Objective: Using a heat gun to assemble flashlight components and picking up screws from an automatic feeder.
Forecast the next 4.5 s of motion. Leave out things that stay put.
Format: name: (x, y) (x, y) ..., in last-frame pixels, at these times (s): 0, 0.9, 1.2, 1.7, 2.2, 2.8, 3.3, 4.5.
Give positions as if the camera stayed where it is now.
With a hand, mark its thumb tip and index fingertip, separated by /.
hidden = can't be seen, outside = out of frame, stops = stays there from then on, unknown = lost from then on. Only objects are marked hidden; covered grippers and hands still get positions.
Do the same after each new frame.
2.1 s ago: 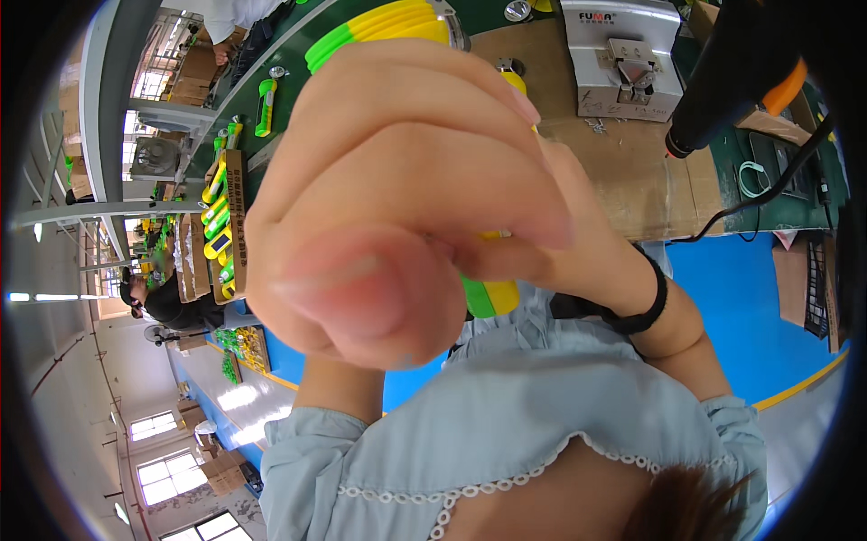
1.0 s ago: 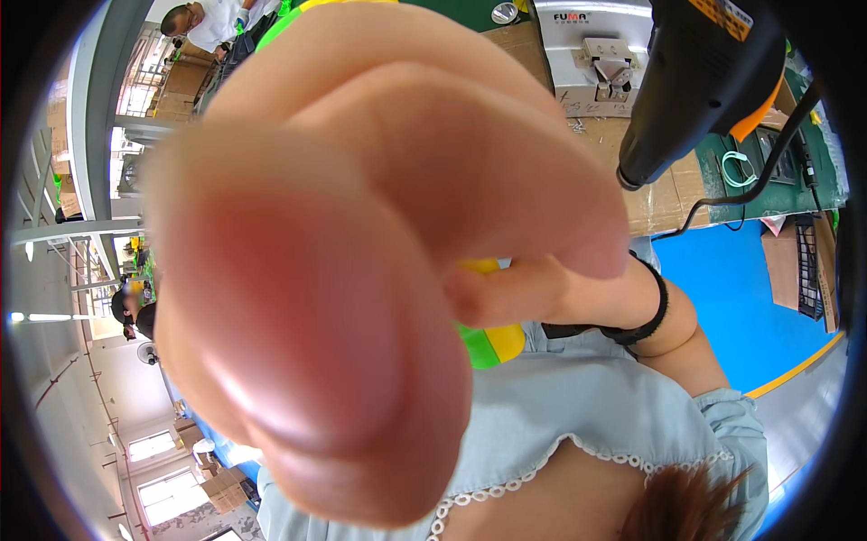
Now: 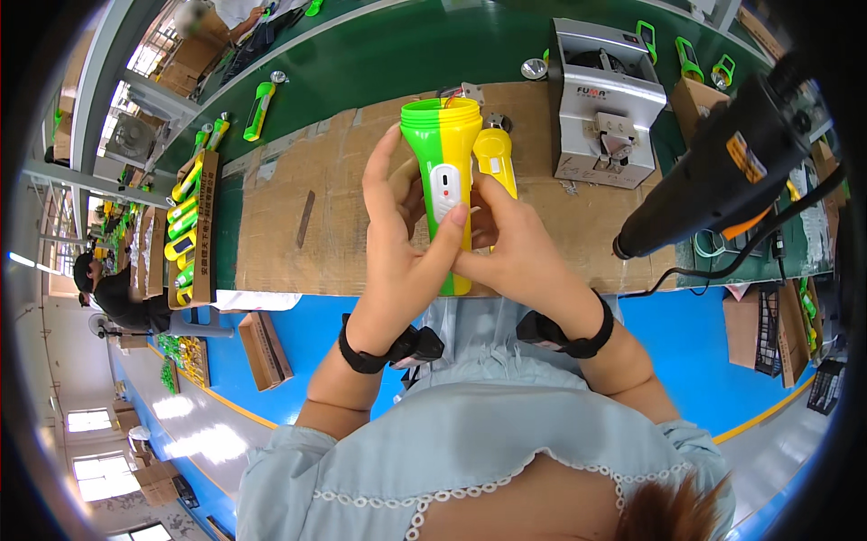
green and yellow flashlight: (446, 189) (285, 105) (266, 115) (268, 118) (219, 129) (220, 150) (230, 142) (190, 209)
left hand: (456, 209)/(392, 130) (298, 100)/(286, 75) (286, 111)/(274, 89) (289, 114)/(275, 98) (239, 126)/(226, 131) (228, 147)/(207, 147) (237, 143)/(218, 146) (188, 181)/(181, 197)
right hand: (438, 253)/(453, 192) (610, 295)/(609, 283) (626, 322)/(626, 305) (616, 315)/(615, 299) (608, 298)/(607, 282) (590, 277)/(589, 263) (587, 264)/(586, 252) (608, 251)/(608, 243)

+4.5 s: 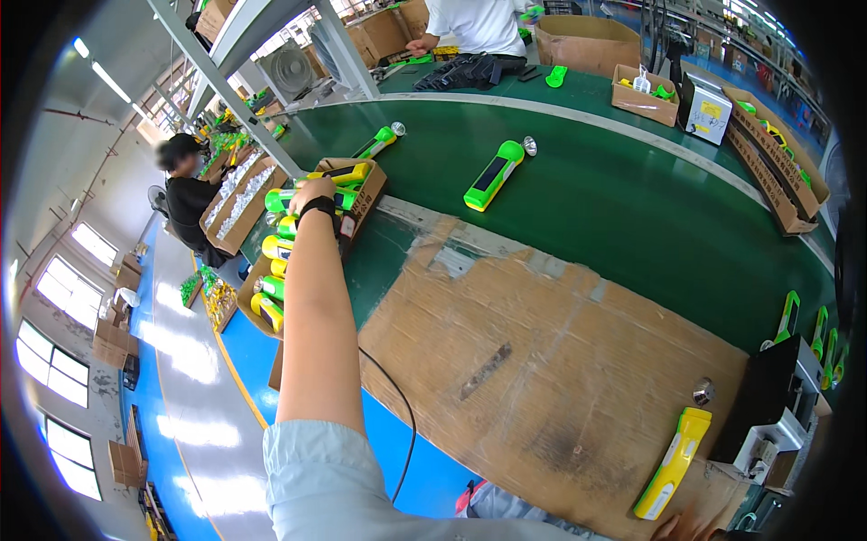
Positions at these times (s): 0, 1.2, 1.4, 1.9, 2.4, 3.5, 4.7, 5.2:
green and yellow flashlight: (309, 200) (311, 240) stops
green and yellow flashlight: (675, 463) (675, 463) (675, 463) (676, 449) (664, 460) (662, 491) stops
green and yellow flashlight: (493, 176) (608, 316) (634, 436) (624, 444) stops
left hand: (326, 174)/(308, 184) (567, 346)/(598, 313) (600, 471)/(633, 435) (662, 487)/(693, 445) (643, 480)/(673, 470) (664, 516)/(683, 489) stops

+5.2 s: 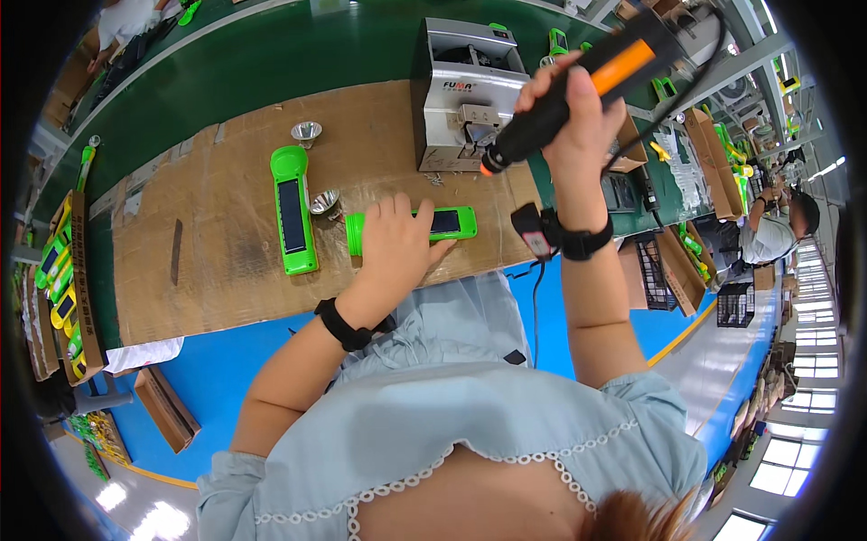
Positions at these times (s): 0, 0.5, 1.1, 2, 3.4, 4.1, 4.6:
green and yellow flashlight: (410, 227) (410, 229) (408, 225) (429, 242) (419, 245) (411, 240) (421, 235)
black and orange electric screwdriver: (583, 92) (594, 183) (562, 172) (586, 108) (523, 133) (505, 139) (618, 103)
left hand: (447, 243)/(425, 212) (443, 243)/(423, 213) (447, 242)/(425, 208) (426, 262)/(420, 225) (427, 258)/(416, 221) stops
right hand: (566, 70)/(560, 62) (585, 198)/(573, 150) (529, 183)/(536, 149) (574, 90)/(571, 69) (489, 132)/(483, 104) (449, 159)/(456, 129) (616, 71)/(611, 52)

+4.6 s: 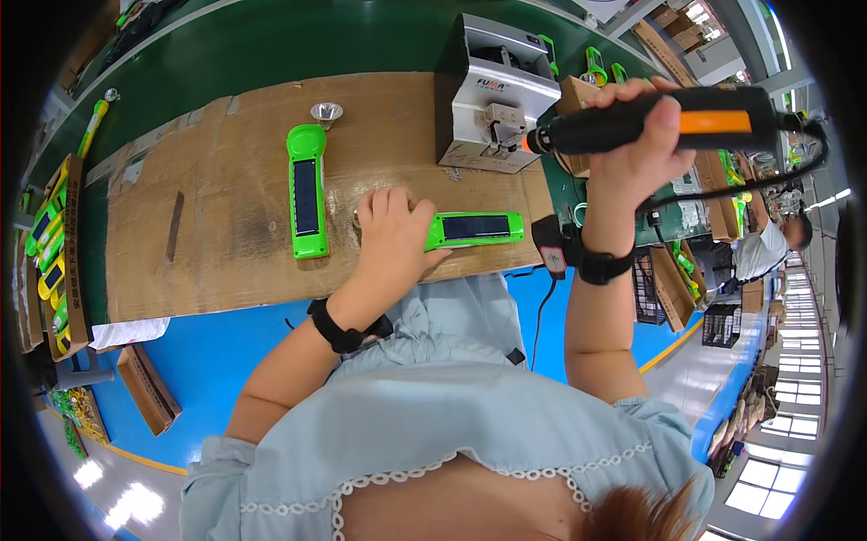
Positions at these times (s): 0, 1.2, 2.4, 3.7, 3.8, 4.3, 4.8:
green and yellow flashlight: (451, 229) (443, 230) (382, 228) (438, 33) stops
green and yellow flashlight: (308, 192) (308, 192) (308, 192) (440, 225) (440, 228) (441, 226) (431, 226)
black and orange electric screwdriver: (650, 124) (575, 210) (663, 215) (629, 137) (628, 149) (603, 138) (566, 146)
left hand: (441, 251)/(429, 216) (445, 249)/(432, 212) (386, 259)/(356, 234) (432, 247)/(416, 209) (431, 247)/(420, 209) (432, 247)/(423, 207) (441, 249)/(428, 210)
right hand: (659, 96)/(652, 77) (571, 242)/(560, 158) (656, 249)/(633, 178) (595, 119)/(600, 110) (596, 131)/(601, 121) (565, 124)/(574, 118) (553, 143)/(553, 125)

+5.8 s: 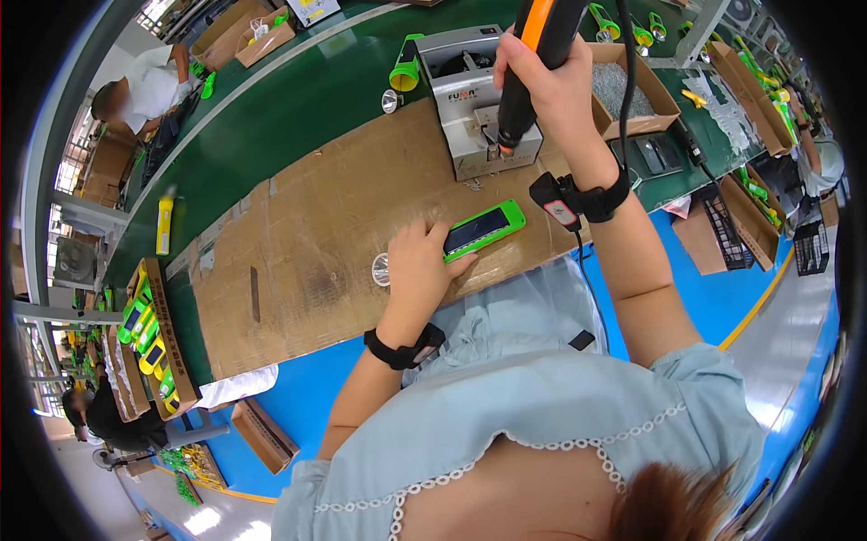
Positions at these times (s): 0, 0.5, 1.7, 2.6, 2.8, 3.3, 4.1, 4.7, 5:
green and yellow flashlight: (462, 238) (462, 236) (454, 243) (484, 236) (485, 235) (477, 230) (491, 230) (484, 232) (484, 232)
black and orange electric screwdriver: (539, 47) (612, 144) (529, 53) (493, 125) (495, 123) (486, 116) (517, 128) (533, 46) (542, 96)
left hand: (469, 258)/(450, 227) (466, 254)/(447, 225) (456, 258)/(435, 227) (480, 256)/(458, 226) (483, 254)/(462, 222) (477, 251)/(456, 221) (488, 249)/(466, 220) (478, 254)/(459, 224) (478, 256)/(460, 222)
right hand: (505, 43)/(508, 37) (572, 151)/(566, 115) (498, 33)/(512, 24) (452, 152)/(451, 120) (471, 141)/(464, 113) (463, 133)/(457, 106) (518, 133)/(498, 99) (495, 24)/(512, 28) (517, 90)/(503, 78)

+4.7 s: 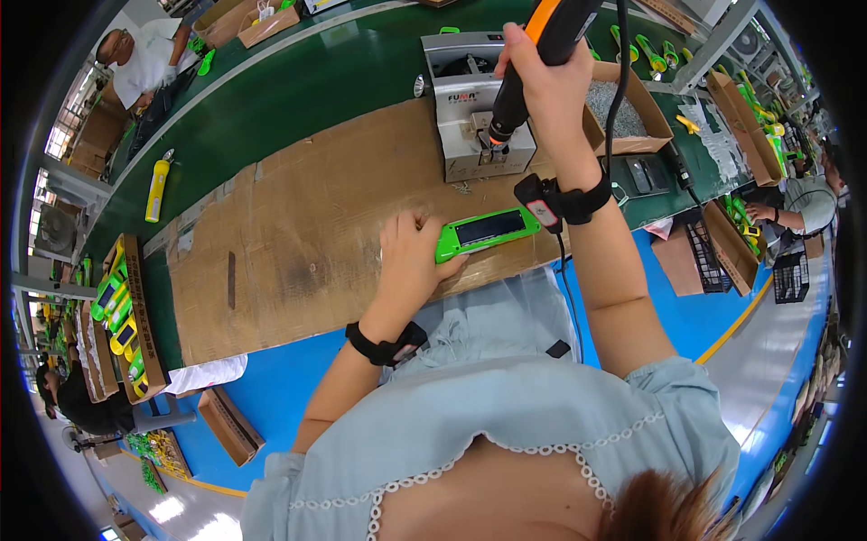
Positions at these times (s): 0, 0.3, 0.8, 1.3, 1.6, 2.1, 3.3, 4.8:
green and yellow flashlight: (467, 235) (471, 234) (473, 234) (473, 234) (466, 234) (465, 237) (369, 262) (372, 74)
green and yellow flashlight: (157, 189) (157, 189) (157, 189) (157, 189) (157, 189) (157, 189) (157, 189) (226, 163)
black and orange electric screwdriver: (539, 57) (544, 105) (576, 106) (541, 90) (526, 184) (515, 186) (604, 182) (616, 136)
left hand: (459, 257)/(443, 226) (459, 259)/(445, 224) (461, 258)/(448, 223) (462, 256)/(447, 222) (461, 256)/(447, 225) (462, 257)/(448, 226) (358, 298)/(339, 272) (222, 203)/(221, 186)
right hand: (506, 32)/(521, 37) (521, 96)/(507, 84) (572, 82)/(567, 62) (529, 58)/(521, 63) (532, 199)/(514, 142) (502, 210)/(496, 156) (565, 204)/(576, 162) (594, 151)/(607, 108)

